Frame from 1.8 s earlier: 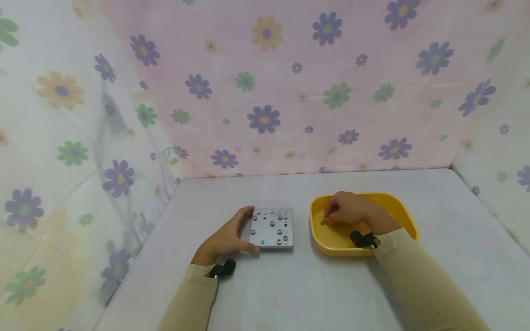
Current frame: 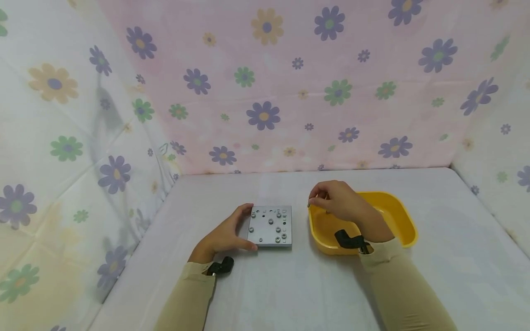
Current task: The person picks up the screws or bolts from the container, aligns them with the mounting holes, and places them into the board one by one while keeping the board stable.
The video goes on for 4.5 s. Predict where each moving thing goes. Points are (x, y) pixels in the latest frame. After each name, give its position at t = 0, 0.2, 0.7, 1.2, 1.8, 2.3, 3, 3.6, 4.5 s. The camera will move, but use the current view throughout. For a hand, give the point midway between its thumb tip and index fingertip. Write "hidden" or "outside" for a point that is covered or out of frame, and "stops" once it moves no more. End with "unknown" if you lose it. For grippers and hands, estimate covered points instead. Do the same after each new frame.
small silver screw: (308, 206) (304, 208) (297, 212) (292, 214) (286, 216) (285, 220) stops
right hand: (304, 202) (300, 206) (292, 210) (287, 211) (280, 215) (279, 219) (277, 222) stops

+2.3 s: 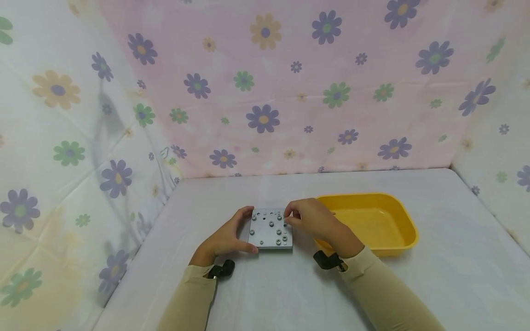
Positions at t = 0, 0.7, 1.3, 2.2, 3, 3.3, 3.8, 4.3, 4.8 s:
right hand: (280, 221) (278, 224) (279, 225) (280, 227) (281, 226) (282, 222) (288, 216) (307, 208) (319, 209)

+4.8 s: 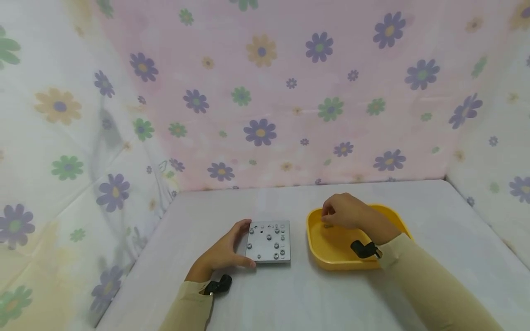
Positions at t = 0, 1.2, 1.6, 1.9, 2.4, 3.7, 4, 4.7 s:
small silver screw: (327, 226) (327, 227) (328, 226) (327, 227) (326, 228) (323, 229) (322, 229) (316, 220)
right hand: (316, 220) (324, 228) (328, 230) (327, 230) (324, 231) (319, 231) (319, 230) (310, 220)

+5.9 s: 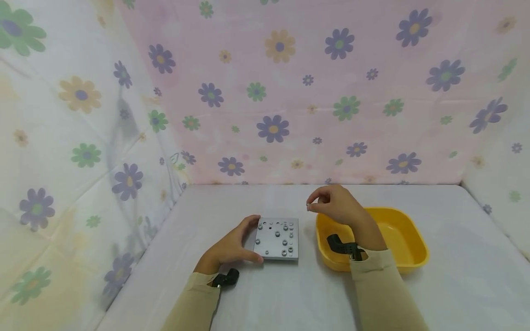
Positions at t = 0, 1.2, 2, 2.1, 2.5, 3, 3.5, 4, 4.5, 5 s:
small silver screw: (309, 208) (276, 218) (268, 223) stops
right hand: (302, 207) (270, 216) (262, 220) (262, 221) (262, 222) (263, 222) (264, 220) (264, 220) (264, 224) (265, 228)

